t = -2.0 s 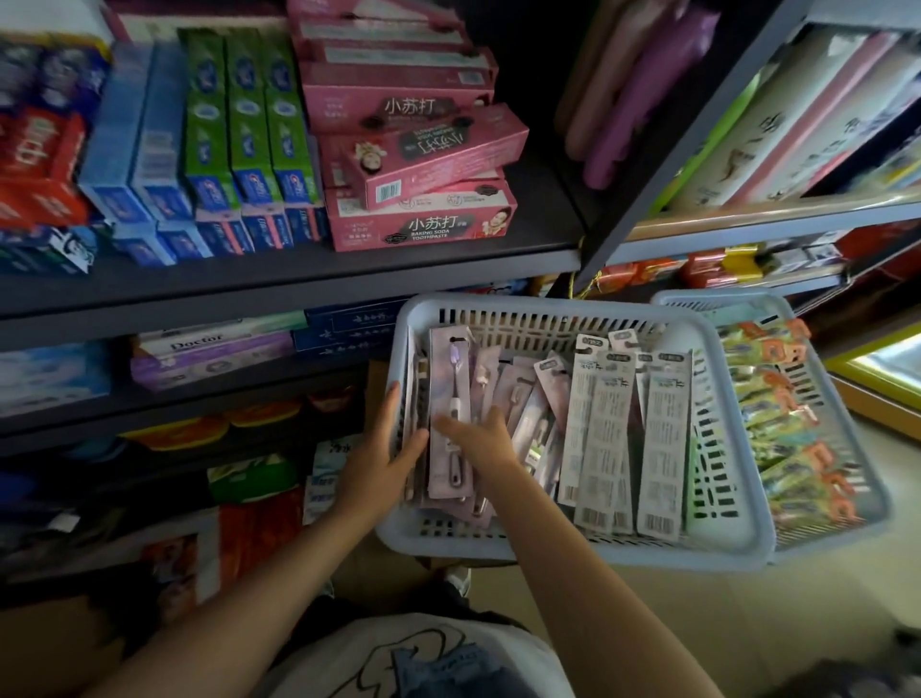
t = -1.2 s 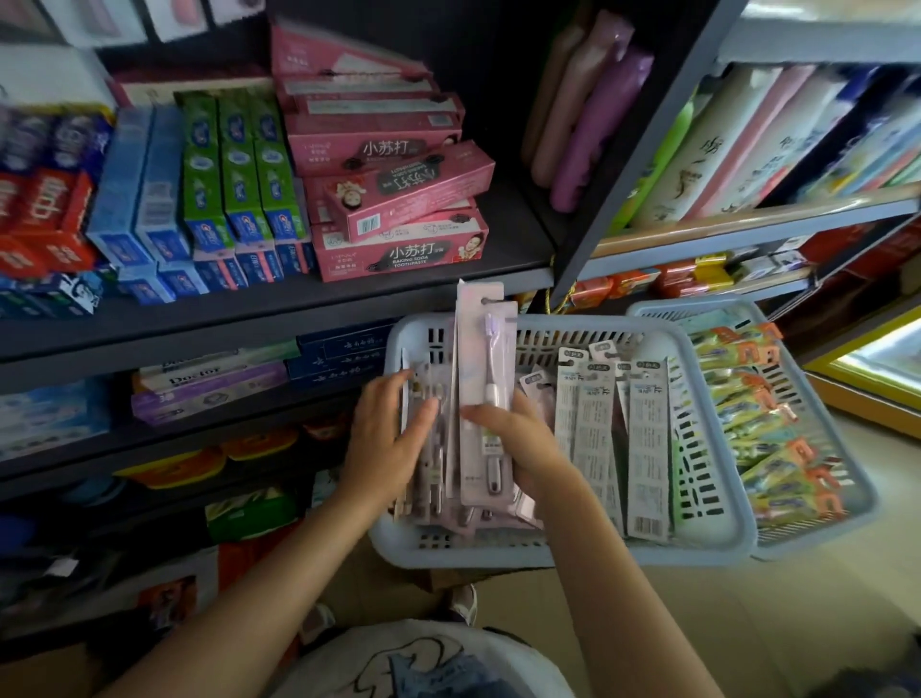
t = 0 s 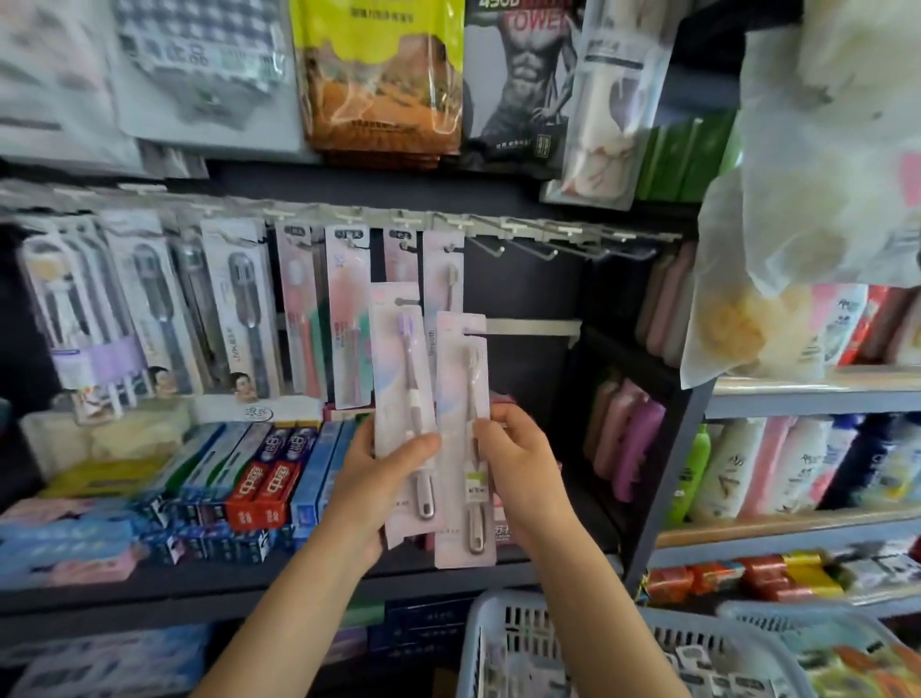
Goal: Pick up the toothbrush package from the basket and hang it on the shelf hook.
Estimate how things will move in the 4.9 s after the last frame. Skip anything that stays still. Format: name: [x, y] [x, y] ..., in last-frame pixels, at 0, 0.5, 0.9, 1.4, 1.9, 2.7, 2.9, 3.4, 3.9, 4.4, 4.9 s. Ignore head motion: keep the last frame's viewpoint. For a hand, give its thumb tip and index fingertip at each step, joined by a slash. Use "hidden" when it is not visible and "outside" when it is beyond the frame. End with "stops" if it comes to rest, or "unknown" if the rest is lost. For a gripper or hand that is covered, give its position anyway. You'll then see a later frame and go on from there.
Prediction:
pink pack with purple toothbrush: [406, 410] [390, 378] [388, 373] [364, 388] [434, 379] [441, 328] [439, 326] [466, 304] stops
pink pack with grey toothbrush: [463, 439] [468, 374] [462, 343] [452, 335] [447, 258] [447, 258] hidden hidden hidden hidden hidden
pink pack with purple toothbrush: hidden hidden hidden hidden [395, 392] [358, 388] [357, 386] [394, 403] [451, 399] [508, 357] [515, 336]
pink pack with purple toothbrush: hidden hidden hidden hidden hidden hidden hidden [373, 397] [405, 392] [416, 384] [415, 380]
left hand: [438, 440]/[416, 412] [425, 412]/[399, 383] [423, 405]/[396, 376] [406, 413]/[378, 385] [446, 419]/[407, 385] [401, 415]/[386, 402] [400, 416]/[385, 406] [400, 399]/[393, 386] [447, 439]/[430, 404] [451, 401]/[440, 387] [444, 398]/[439, 390]
right hand: [476, 423]/[462, 421] [473, 381]/[462, 377] [463, 326]/[453, 335] [459, 360]/[464, 386] [430, 391]/[429, 397] [444, 316]/[439, 330] [449, 324]/[442, 339] [444, 392]/[437, 402] [459, 385]/[438, 394] [513, 356]/[497, 372] [520, 322]/[512, 362]

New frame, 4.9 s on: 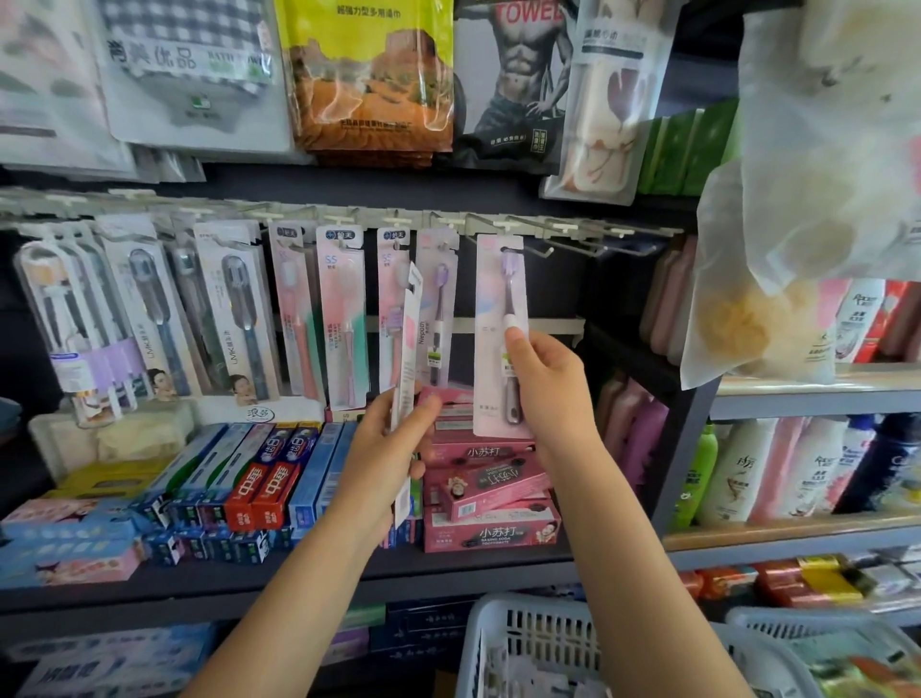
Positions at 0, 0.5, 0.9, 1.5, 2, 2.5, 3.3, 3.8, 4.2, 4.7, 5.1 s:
pink pack with purple toothbrush: [502, 337] [497, 336] [487, 339] [474, 310] [474, 310] [474, 310] [474, 310] hidden hidden hidden hidden
pink pack with purple toothbrush: [407, 381] [421, 389] [424, 417] [432, 411] [495, 350] [498, 339] [475, 385] stops
left hand: [434, 400]/[431, 392] [415, 380]/[437, 393] [420, 407]/[438, 417] [443, 416]/[436, 407] [490, 366]/[498, 370] [492, 346]/[496, 351] [474, 434]/[474, 443] outside/[471, 675] outside/[458, 696] stops
right hand: [510, 322]/[505, 363] [505, 327]/[529, 368] [495, 393]/[481, 407] [463, 417]/[447, 439] [503, 389]/[491, 385] [508, 379]/[491, 392] [495, 435]/[484, 455] outside outside outside outside

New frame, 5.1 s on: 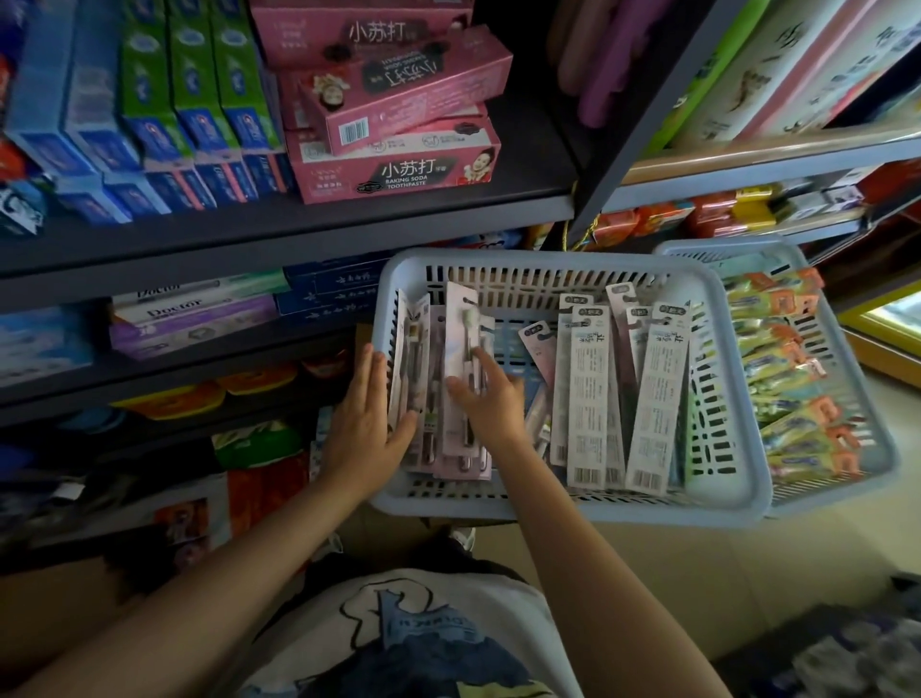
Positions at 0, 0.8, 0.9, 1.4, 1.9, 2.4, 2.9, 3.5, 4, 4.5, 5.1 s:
pink pack with pale green toothbrush: [462, 371] [464, 368] [461, 370] [481, 363] [463, 379] [438, 386] [478, 375] [501, 367] [545, 242] hidden hidden
pink pack with beige toothbrush: hidden hidden hidden hidden hidden hidden hidden [431, 348] [452, 252] [311, 57] outside
left hand: [417, 407]/[378, 351] [414, 405]/[377, 351] [413, 405]/[377, 351] [415, 405]/[377, 351] [414, 404]/[377, 351] [414, 404]/[377, 351] [413, 395]/[381, 348] [467, 372]/[470, 348] [506, 287]/[513, 248] [343, 10]/outside unknown
right hand: [448, 376]/[476, 350] [429, 374]/[489, 376] [424, 374]/[477, 378] [437, 372]/[479, 380] [445, 378]/[472, 373] [409, 381]/[442, 374] [445, 374]/[457, 370] [468, 342]/[458, 335] [511, 196]/[504, 205] outside unknown

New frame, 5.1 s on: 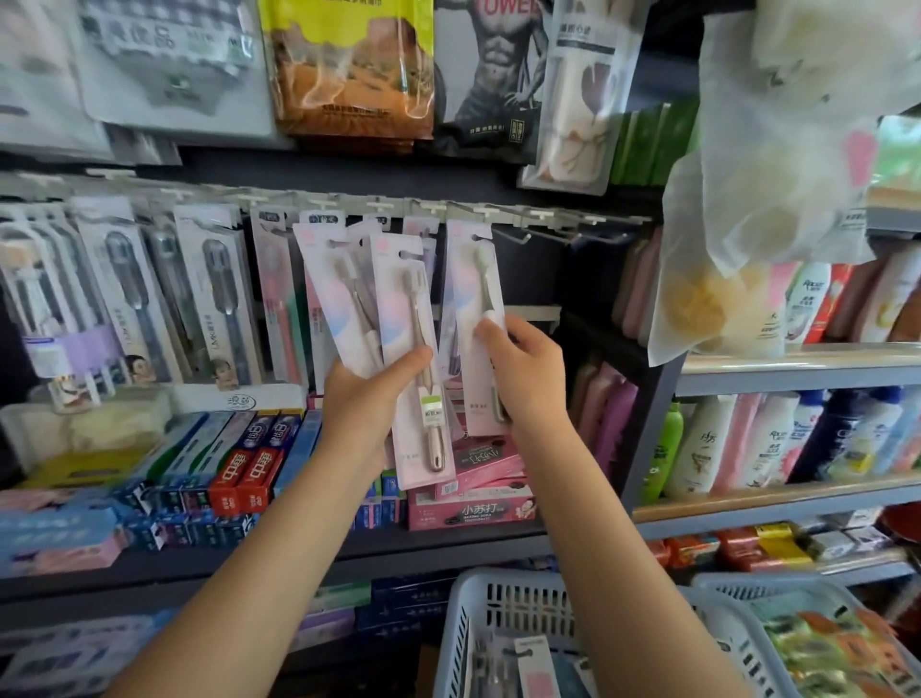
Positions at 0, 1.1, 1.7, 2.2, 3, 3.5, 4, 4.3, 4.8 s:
pink pack with pale green toothbrush: [482, 328] [483, 315] [460, 298] [460, 298] [460, 298] [460, 298] hidden hidden hidden
pink pack with beige toothbrush: [414, 360] [418, 374] [417, 377] [490, 339] [492, 316] [483, 316] [469, 308] [458, 295] hidden
pink pack with blue toothbrush: hidden hidden hidden [418, 357] [417, 361] [415, 362] [411, 370] [410, 369] [473, 330]
pink pack with brown toothbrush: [345, 309] [354, 329] [355, 338] [372, 358] [369, 368] [369, 371] [367, 379] [366, 378] [389, 369]
left hand: [430, 347]/[404, 332] [431, 362]/[403, 348] [428, 369]/[405, 356] [425, 376]/[408, 355] [425, 379]/[407, 357] [424, 382]/[406, 360] [420, 385]/[401, 365] [419, 387]/[401, 366] [422, 360]/[416, 356]
right hand: [487, 325]/[494, 361] [487, 346]/[487, 356] [414, 409]/[431, 409] [479, 371]/[475, 379] [487, 327]/[482, 356] [478, 323]/[468, 343] [474, 358]/[459, 388] [466, 390]/[470, 408] [480, 361]/[473, 367]

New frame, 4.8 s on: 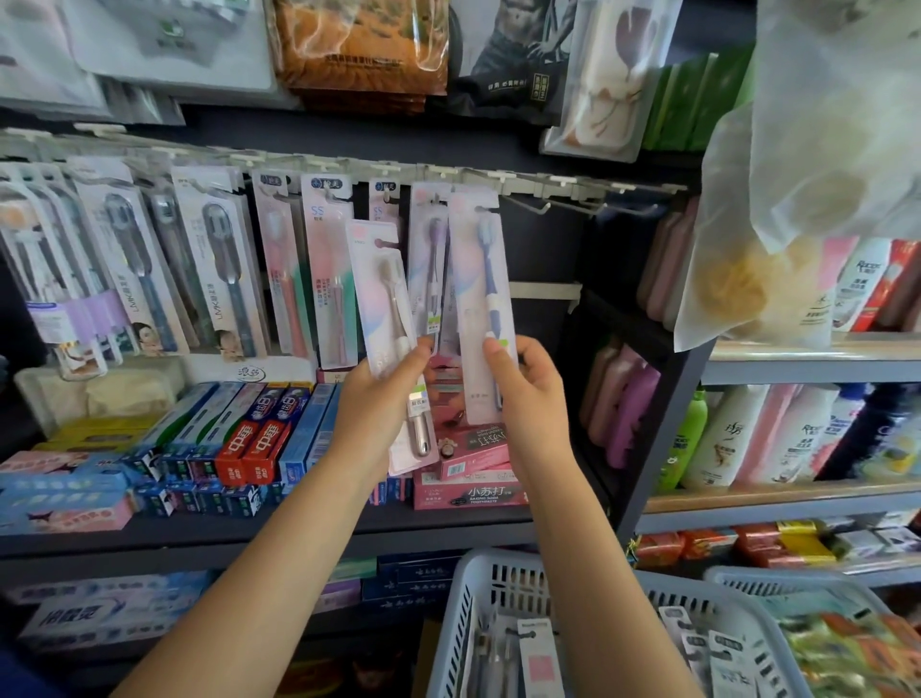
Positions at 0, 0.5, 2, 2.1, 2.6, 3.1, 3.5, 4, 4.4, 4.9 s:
pink pack with blue toothbrush: [482, 307] [486, 288] hidden hidden hidden hidden hidden hidden hidden hidden
pink pack with brown toothbrush: [393, 345] [389, 346] [492, 293] [494, 287] [495, 288] [481, 284] [477, 375] stops
left hand: [427, 337]/[421, 333] [424, 338]/[419, 336] [477, 330]/[483, 338] [474, 323]/[480, 330] [475, 326]/[484, 340] [463, 355]/[467, 376] [469, 425]/[467, 433] outside/[449, 642] outside/[434, 648] outside/[428, 654]
right hand: [488, 341]/[481, 346] [487, 305]/[481, 322] [496, 328]/[486, 338] [494, 323]/[483, 337] [494, 324]/[486, 343] [490, 363]/[473, 379] [501, 417]/[490, 437] outside outside [454, 673]/outside

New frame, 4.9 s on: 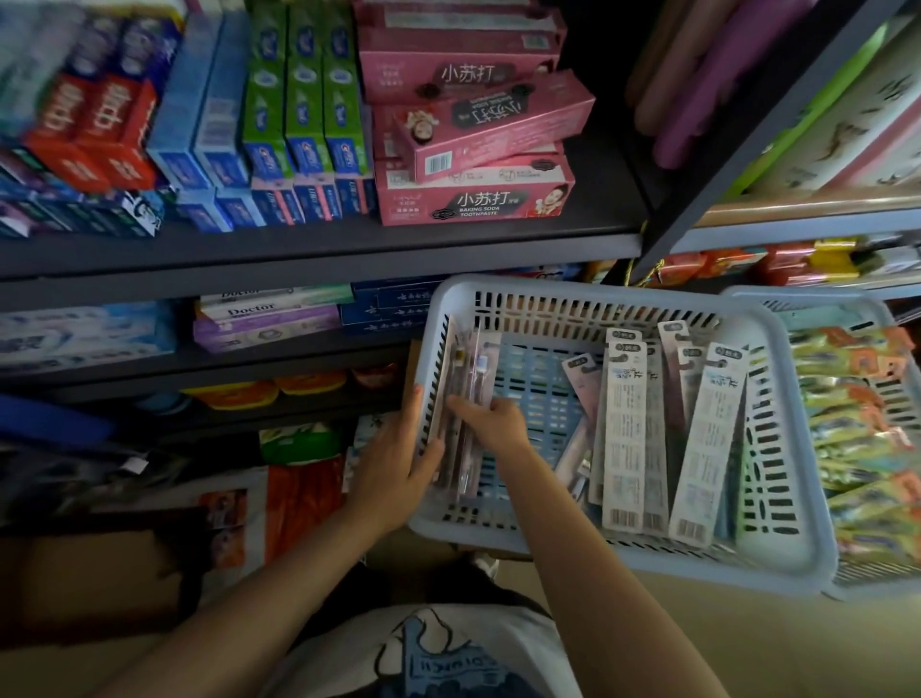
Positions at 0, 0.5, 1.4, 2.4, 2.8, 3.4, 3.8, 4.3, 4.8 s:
pink pack with brown toothbrush: [482, 410] [482, 409] [555, 397] outside hidden hidden hidden hidden hidden
pink pack with blue toothbrush: [463, 413] [467, 409] [514, 392] [241, 140] outside outside outside outside outside
pale pack with dark green toothbrush: [446, 403] [450, 401] [476, 384] hidden hidden hidden hidden hidden hidden
left hand: [441, 436]/[415, 378] [452, 434]/[426, 374] [531, 374]/[508, 353] [347, 154]/[307, 77] outside outside outside outside outside
right hand: [444, 391]/[472, 403] [430, 402]/[469, 397] [530, 336]/[511, 358] [422, 86]/[381, 79] outside outside outside outside outside/[351, 34]

